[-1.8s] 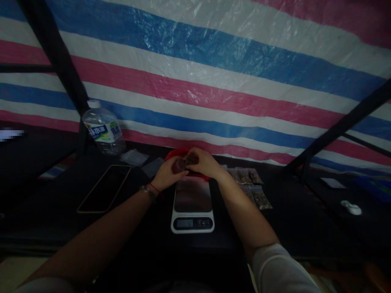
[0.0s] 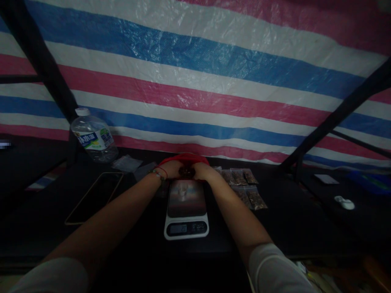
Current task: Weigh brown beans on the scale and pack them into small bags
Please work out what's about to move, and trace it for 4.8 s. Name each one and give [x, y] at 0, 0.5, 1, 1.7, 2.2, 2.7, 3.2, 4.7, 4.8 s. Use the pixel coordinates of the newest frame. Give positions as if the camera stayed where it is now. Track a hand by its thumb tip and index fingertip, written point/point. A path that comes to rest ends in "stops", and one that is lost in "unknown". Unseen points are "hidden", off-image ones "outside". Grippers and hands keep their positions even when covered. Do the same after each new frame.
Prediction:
small clear plastic cup: [183, 193] [183, 193] [181, 179] [181, 169] stops
right hand: [194, 179]/[191, 175] [186, 178]/[182, 172] [185, 176]/[182, 176] [183, 166]/[178, 166] [189, 161]/[180, 160] [180, 177]/[174, 179] [184, 177]/[181, 173] [189, 175]/[188, 171] [189, 178]/[188, 174]

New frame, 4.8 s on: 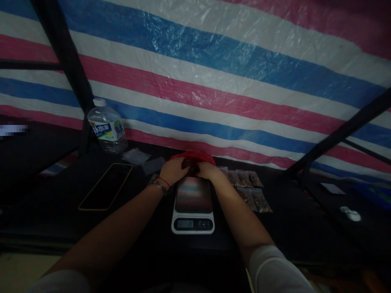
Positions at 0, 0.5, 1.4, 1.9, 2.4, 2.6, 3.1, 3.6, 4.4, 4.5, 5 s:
small clear plastic cup: [186, 164] [185, 164] [185, 165] [186, 166] [186, 165] [186, 164] [190, 176] [193, 187] stops
small clear zip bag: hidden hidden hidden hidden hidden hidden hidden [166, 185] [185, 167] [186, 167] [175, 162]
left hand: [189, 166]/[186, 161] [189, 165]/[186, 162] [188, 166]/[186, 162] [190, 169]/[188, 166] [189, 168]/[188, 162] [189, 168]/[187, 161] [192, 184]/[198, 169] [168, 195]/[179, 176] [192, 173]/[194, 157] [193, 174]/[196, 156] [181, 166]/[179, 156]
right hand: [195, 175]/[194, 172] [193, 171]/[190, 167] [195, 171]/[191, 172] [188, 163]/[184, 161] [190, 162]/[184, 161] [193, 159]/[186, 158] [199, 159]/[192, 158] [198, 163]/[192, 163] [187, 165]/[185, 172] [189, 166]/[187, 171] [200, 163]/[189, 161]

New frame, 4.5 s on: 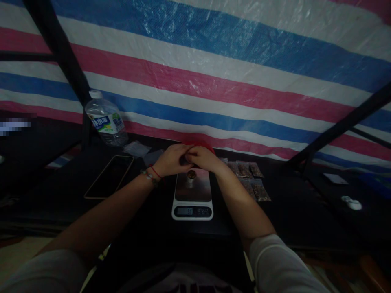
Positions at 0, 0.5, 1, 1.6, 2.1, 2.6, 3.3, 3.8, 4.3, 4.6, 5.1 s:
small clear plastic cup: [192, 177] [192, 177] [191, 172] [191, 150] [190, 154] [189, 152] [189, 179] stops
small clear zip bag: [185, 159] [174, 154] [168, 151] [179, 158] [178, 158] [176, 156] [175, 152] [179, 151] [181, 157] stops
left hand: [192, 165]/[195, 147] [180, 158]/[178, 148] [174, 153]/[171, 147] [186, 163]/[184, 154] [186, 163]/[185, 153] [183, 159]/[182, 149] [181, 157]/[174, 141] [182, 158]/[174, 140] [183, 155]/[183, 151] [177, 150]/[176, 150] [177, 151]/[175, 151]
right hand: [187, 157]/[186, 163] [198, 154]/[188, 152] [193, 180]/[186, 173] [188, 158]/[186, 143] [186, 160]/[183, 154] [191, 156]/[185, 143] [186, 160]/[181, 150] [191, 147]/[187, 149] [187, 150]/[185, 151] stops

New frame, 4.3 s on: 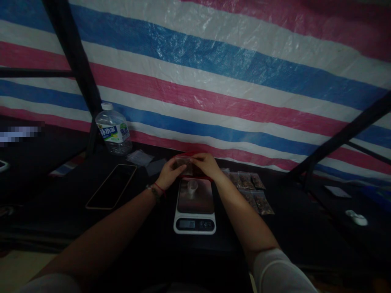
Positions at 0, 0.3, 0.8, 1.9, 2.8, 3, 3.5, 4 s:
small clear zip bag: [185, 167] [186, 167] [185, 166] [185, 169] [222, 160] [242, 186] [253, 201] [253, 201]
left hand: [187, 165]/[186, 161] [180, 160]/[180, 160] [180, 161]/[178, 161] [183, 165]/[184, 166] [180, 165]/[183, 163] [178, 163]/[178, 156] [179, 163]/[174, 161] [181, 156]/[185, 150]
right hand: [190, 160]/[188, 161] [192, 158]/[190, 159] [191, 161]/[191, 161] [185, 165]/[184, 167] [231, 155]/[228, 159] [248, 175]/[244, 178] [209, 166]/[211, 162] [216, 158]/[212, 156]

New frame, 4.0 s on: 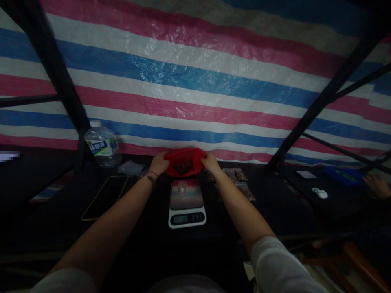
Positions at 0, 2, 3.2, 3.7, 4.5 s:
small clear plastic cup: [182, 190] [182, 190] [182, 190] [176, 173] [176, 170]
left hand: [170, 161]/[174, 155] [182, 166]/[182, 166] [178, 170]/[182, 170] [180, 177]/[180, 174] [178, 172]/[178, 170]

